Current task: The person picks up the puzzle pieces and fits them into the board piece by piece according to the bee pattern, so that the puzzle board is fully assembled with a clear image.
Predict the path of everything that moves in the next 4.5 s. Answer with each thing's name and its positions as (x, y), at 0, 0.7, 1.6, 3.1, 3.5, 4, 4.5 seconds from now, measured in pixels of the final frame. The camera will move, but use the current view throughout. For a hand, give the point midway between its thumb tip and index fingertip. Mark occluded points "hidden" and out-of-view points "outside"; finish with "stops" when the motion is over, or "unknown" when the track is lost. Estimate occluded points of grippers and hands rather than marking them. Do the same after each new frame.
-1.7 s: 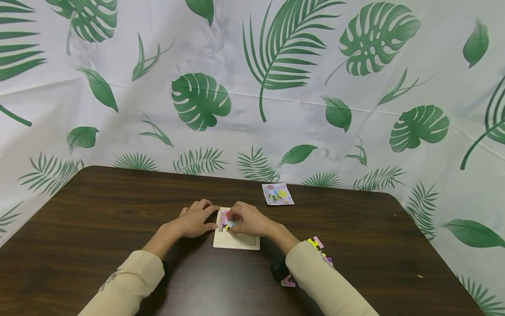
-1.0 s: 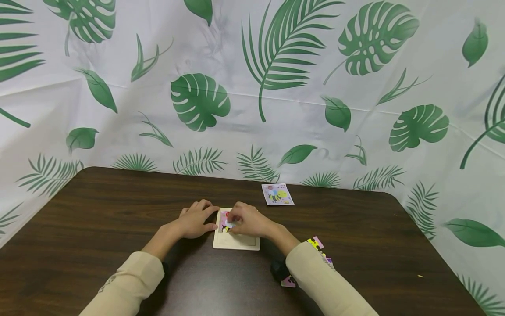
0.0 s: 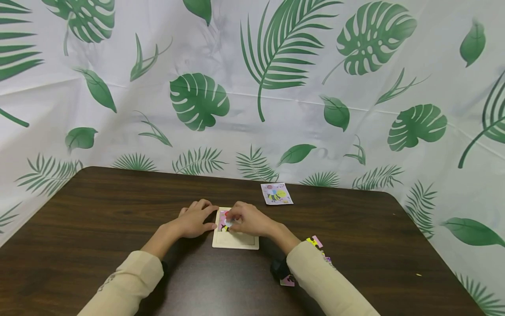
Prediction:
right hand: (231, 225) (242, 222) (290, 237) (301, 255) (301, 255) (303, 254) (302, 245)

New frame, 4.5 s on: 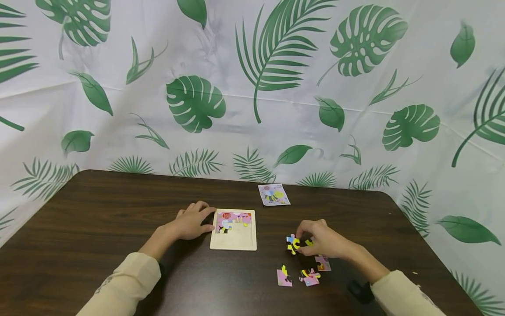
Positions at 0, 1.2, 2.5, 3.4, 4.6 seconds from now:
blue, yellow and black bee body puzzle piece: (293, 244) (249, 231) (234, 228) stops
right hand: (299, 245) (256, 229) (241, 229) stops

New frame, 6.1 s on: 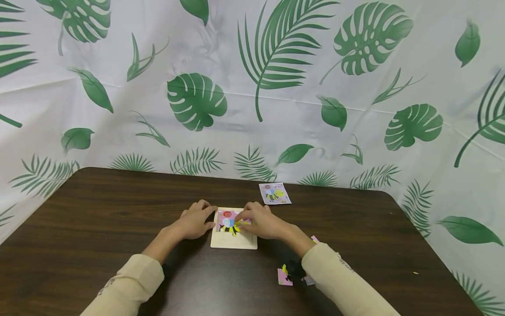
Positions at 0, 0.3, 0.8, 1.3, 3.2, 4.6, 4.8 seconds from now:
yellow bee face puzzle piece: (315, 239) (315, 239) (315, 239) (315, 239) (311, 240) (308, 235) (304, 233)
right hand: (240, 227) (249, 224) (277, 228) (311, 235) (318, 241) (315, 237) (311, 235)

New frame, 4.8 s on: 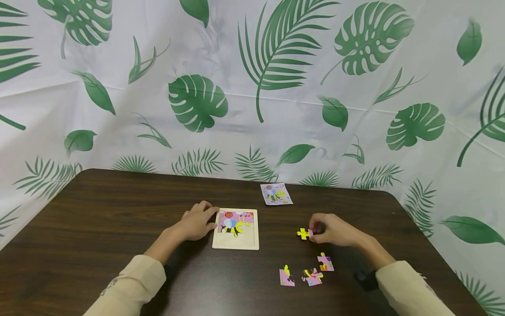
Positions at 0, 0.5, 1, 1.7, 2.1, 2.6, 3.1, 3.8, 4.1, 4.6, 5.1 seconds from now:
yellow bee face puzzle piece: (305, 233) (285, 229) (266, 229) (249, 227) stops
right hand: (312, 235) (293, 230) (274, 230) (256, 228) stops

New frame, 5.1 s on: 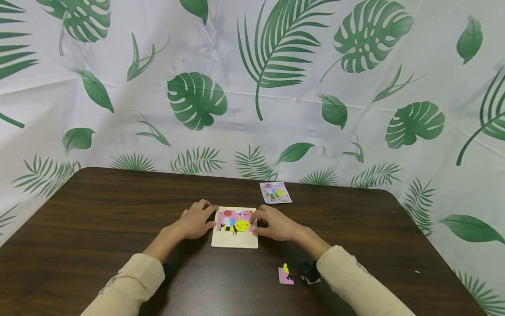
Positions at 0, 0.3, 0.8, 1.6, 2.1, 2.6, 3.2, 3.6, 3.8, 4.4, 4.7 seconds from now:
pink corner puzzle piece with yellow and black tab: (286, 275) (286, 275) (286, 275) (286, 275) (285, 275) (286, 275) (285, 274) (285, 274) (286, 274) (286, 268) (286, 264)
right hand: (254, 228) (258, 229) (272, 240) (290, 272) (291, 278) (291, 278) (292, 276) (293, 277) (294, 277) (294, 271) (293, 266)

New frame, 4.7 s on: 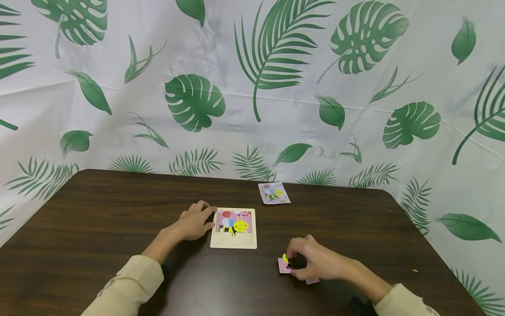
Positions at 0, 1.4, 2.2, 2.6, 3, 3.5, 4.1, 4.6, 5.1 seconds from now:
pink corner puzzle piece with yellow and black tab: (285, 264) (262, 239) (241, 235) (231, 236) (224, 236) stops
right hand: (292, 266) (267, 241) (247, 235) (237, 235) (230, 236) stops

